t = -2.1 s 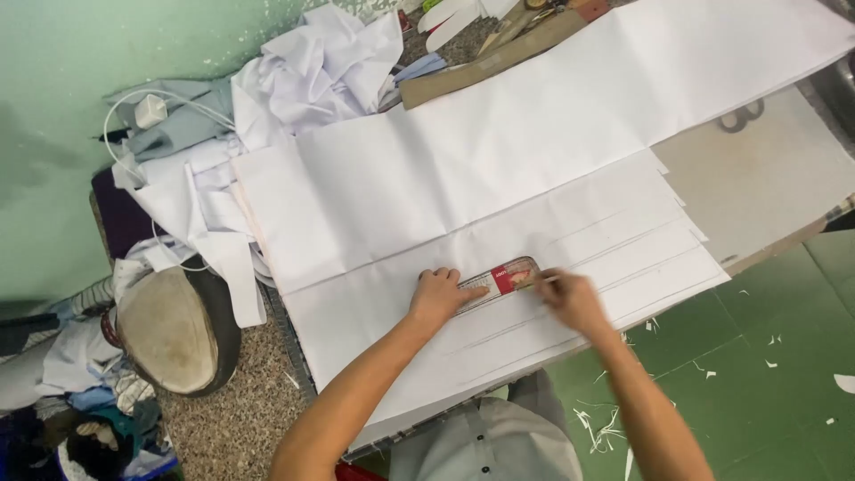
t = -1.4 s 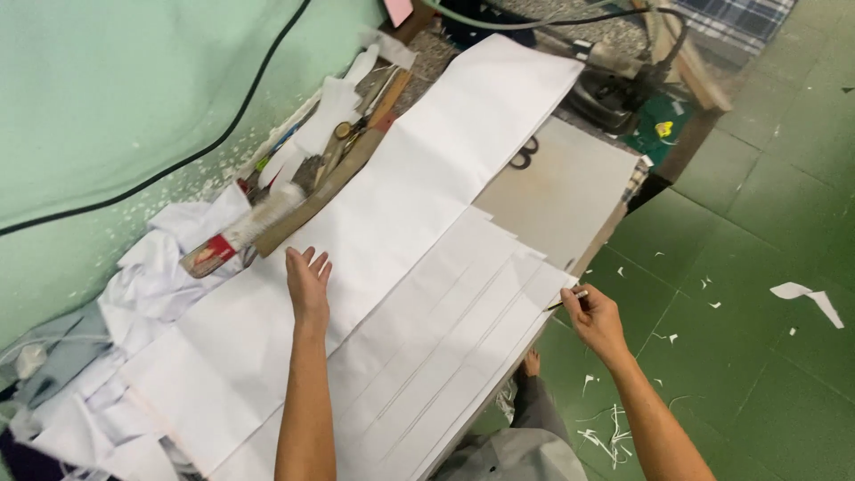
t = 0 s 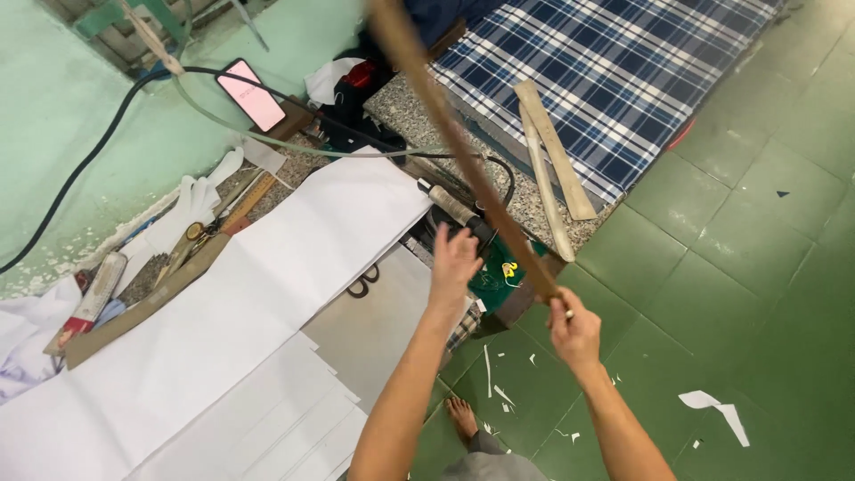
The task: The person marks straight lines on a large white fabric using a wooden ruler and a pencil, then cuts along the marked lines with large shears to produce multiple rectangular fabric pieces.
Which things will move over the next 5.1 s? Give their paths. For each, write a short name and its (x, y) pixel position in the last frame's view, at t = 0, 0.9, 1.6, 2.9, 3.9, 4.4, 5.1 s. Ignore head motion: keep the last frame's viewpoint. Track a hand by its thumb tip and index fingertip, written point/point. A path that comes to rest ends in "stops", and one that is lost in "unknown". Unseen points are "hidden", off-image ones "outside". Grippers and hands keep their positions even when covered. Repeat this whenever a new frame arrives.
wooden ruler: (470, 167) (394, 297) (353, 301) outside (250, 470) (267, 474) (254, 464)
yellow pencil: (566, 310) hidden hidden hidden (327, 389) (332, 423) (334, 375)
bunch of beige template strips: (552, 163) (551, 179) (416, 160) (73, 335) (75, 295) stops
left hand: (472, 239)/(442, 227) (411, 281)/(419, 276) (341, 304)/(373, 276) outside outside outside outside
right hand: (556, 300)/(553, 290) (536, 229)/(575, 226) (418, 301)/(423, 290) (105, 297)/(96, 276) (331, 407)/(310, 393) (330, 456)/(315, 428) (333, 395)/(319, 385)

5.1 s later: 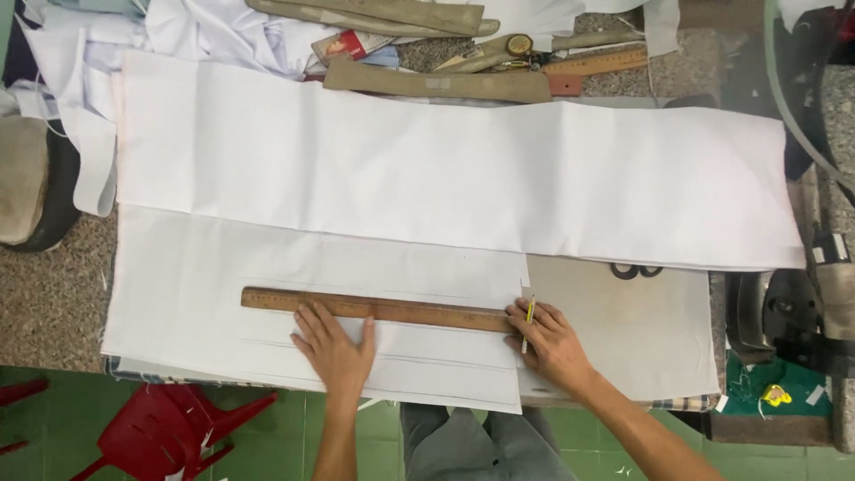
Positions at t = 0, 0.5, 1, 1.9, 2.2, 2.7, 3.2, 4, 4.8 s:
wooden ruler: (385, 310) (388, 307) (385, 307) (396, 291) stops
yellow pencil: (528, 323) (549, 320) (556, 322) (638, 377) (517, 362) (450, 363) (449, 356) (485, 360) outside
yellow pencil sharpener: (775, 395) (775, 395) (775, 395) (567, 336) (444, 293) (435, 307) (432, 328) (476, 324) (702, 437)
left hand: (370, 319)/(312, 303) (405, 311)/(351, 292) (405, 312)/(345, 295) (602, 369)/(603, 343) (444, 307)/(453, 287) (425, 324)/(434, 296) (418, 358)/(433, 328) (467, 336)/(484, 316) (703, 438)/(708, 433)
right hand: (508, 336)/(509, 318) (531, 328)/(527, 312) (544, 329)/(538, 314) (596, 380)/(617, 373) (517, 397)/(502, 364) (486, 376)/(459, 352) (462, 364)/(436, 338) (487, 372)/(484, 353) outside

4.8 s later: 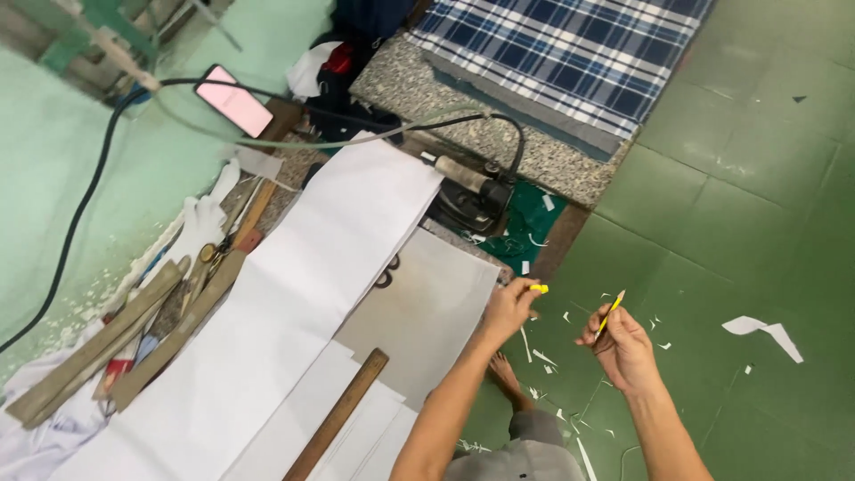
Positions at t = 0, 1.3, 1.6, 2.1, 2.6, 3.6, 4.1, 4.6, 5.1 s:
wooden ruler: (331, 422) (343, 450) (349, 450) (361, 436) (358, 437) (353, 446) (358, 438) (358, 435) (345, 443)
yellow pencil: (609, 315) (388, 374) (400, 376) (404, 366) (402, 367) (398, 367) (400, 366) (400, 366) (378, 357)
yellow pencil sharpener: (538, 289) (519, 231) stops
left hand: (537, 290)/(537, 283) outside outside (313, 465)/outside (317, 459)/outside (320, 454)/outside (320, 453)/outside (325, 448)/outside (322, 443)/outside
right hand: (614, 311)/(600, 310) (397, 401)/(369, 375) (411, 404)/(384, 382) (413, 395)/(394, 374) (409, 395)/(393, 376) (404, 391)/(390, 376) (406, 387)/(391, 373) (407, 387)/(388, 373) (373, 367)/(366, 368)

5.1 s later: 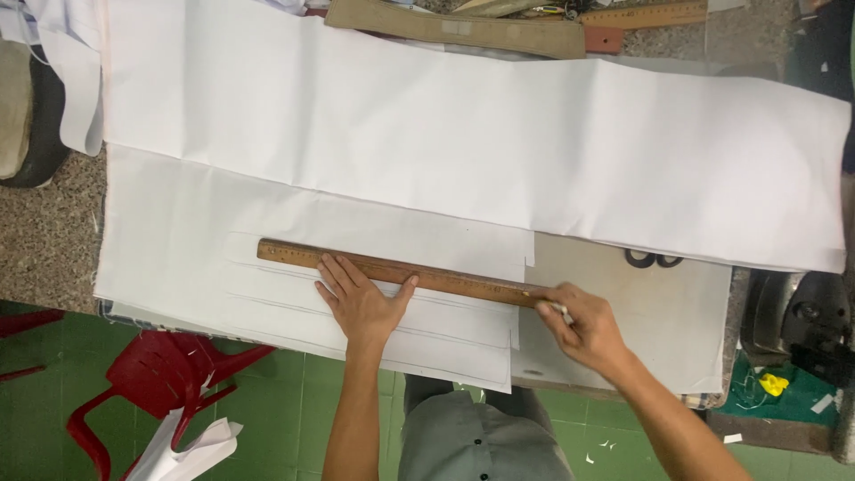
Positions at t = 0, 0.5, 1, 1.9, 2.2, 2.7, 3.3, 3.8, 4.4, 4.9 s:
wooden ruler: (407, 274) (403, 272) (383, 268) (273, 263) (275, 253) (279, 251) (281, 253) (277, 251) (269, 248) (259, 247)
yellow pencil: (554, 306) (507, 262) (359, 244) (388, 302) (395, 295) (401, 294) (400, 294) (395, 289) (351, 234) (252, 231)
left hand: (420, 278)/(340, 258) (420, 276)/(342, 256) (422, 280)/(344, 256) (276, 267)/(196, 242) (281, 260)/(195, 234) (284, 256)/(196, 231) (286, 257)/(200, 231) (283, 253)/(206, 231) (278, 252)/(208, 229) (272, 252)/(208, 230)
right hand: (540, 304)/(531, 295) (506, 272)/(523, 277) (348, 257)/(351, 254) (361, 339)/(371, 301) (361, 326)/(379, 291) (363, 326)/(385, 290) (367, 326)/(384, 293) (364, 323)/(379, 289) (340, 243)/(349, 241) (250, 238)/(270, 232)

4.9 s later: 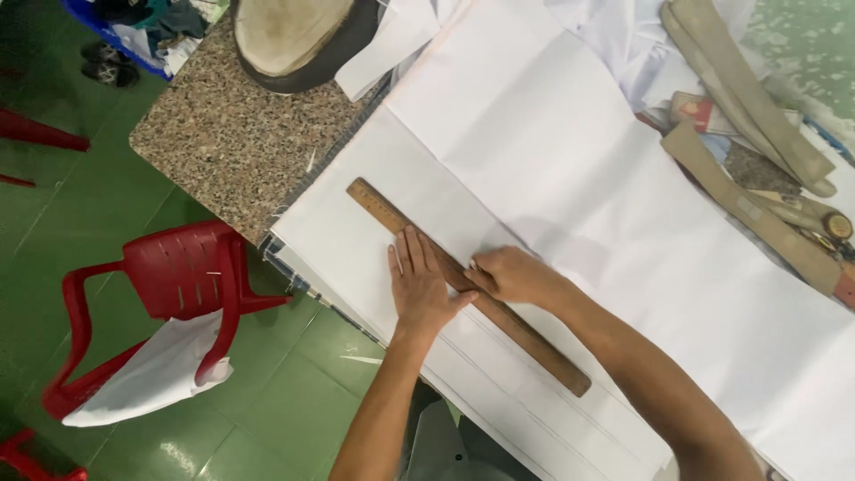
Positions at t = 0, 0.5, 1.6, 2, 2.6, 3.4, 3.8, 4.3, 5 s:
wooden ruler: (468, 285) (469, 289) (572, 425) (576, 428) (576, 427) (575, 425) (567, 420) (565, 414) (571, 421)
yellow pencil: (473, 269) (595, 363) outside outside outside outside (682, 475) (575, 397) outside
left hand: (480, 298)/(423, 237) (479, 302)/(423, 241) (566, 422)/(527, 378) (573, 426)/(530, 380) (577, 427)/(534, 379) (578, 428)/(529, 374) (575, 427)/(533, 376) (577, 429)/(528, 373) (576, 422)/(528, 373)
right hand: (470, 274)/(490, 279) (582, 363)/(576, 353) outside outside outside outside (671, 479)/(666, 473) (571, 410)/(588, 417) outside

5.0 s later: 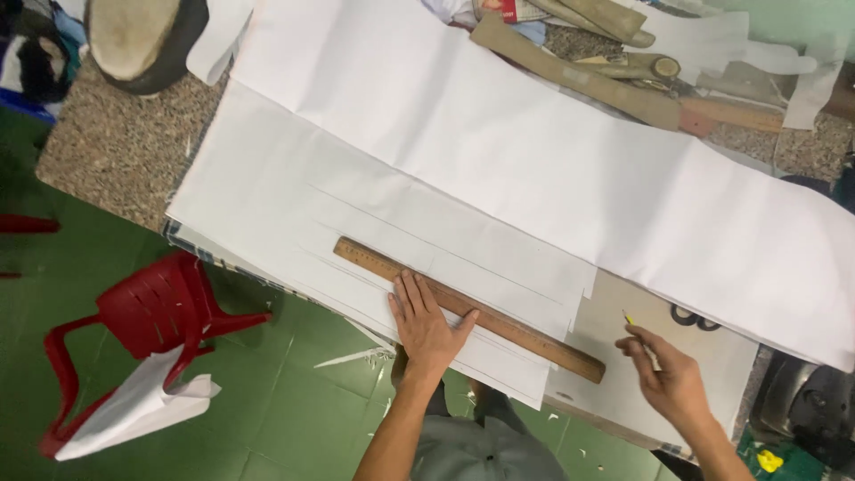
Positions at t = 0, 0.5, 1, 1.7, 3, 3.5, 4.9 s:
wooden ruler: (469, 309) (333, 245) (336, 245) stops
yellow pencil: (639, 339) (430, 302) (434, 303) (439, 306) (438, 303) (441, 263) (478, 245)
left hand: (478, 310)/(416, 274) (338, 252)/(277, 211) (343, 251)/(281, 209) (344, 250)/(283, 210) (353, 258)/(284, 210) (353, 251)/(289, 210) (358, 251)/(292, 211)
right hand: (630, 349)/(627, 331) (404, 329)/(414, 304) (401, 326)/(418, 296) (405, 329)/(422, 303) (406, 326)/(422, 300) (434, 268)/(429, 268) (472, 252)/(466, 248)

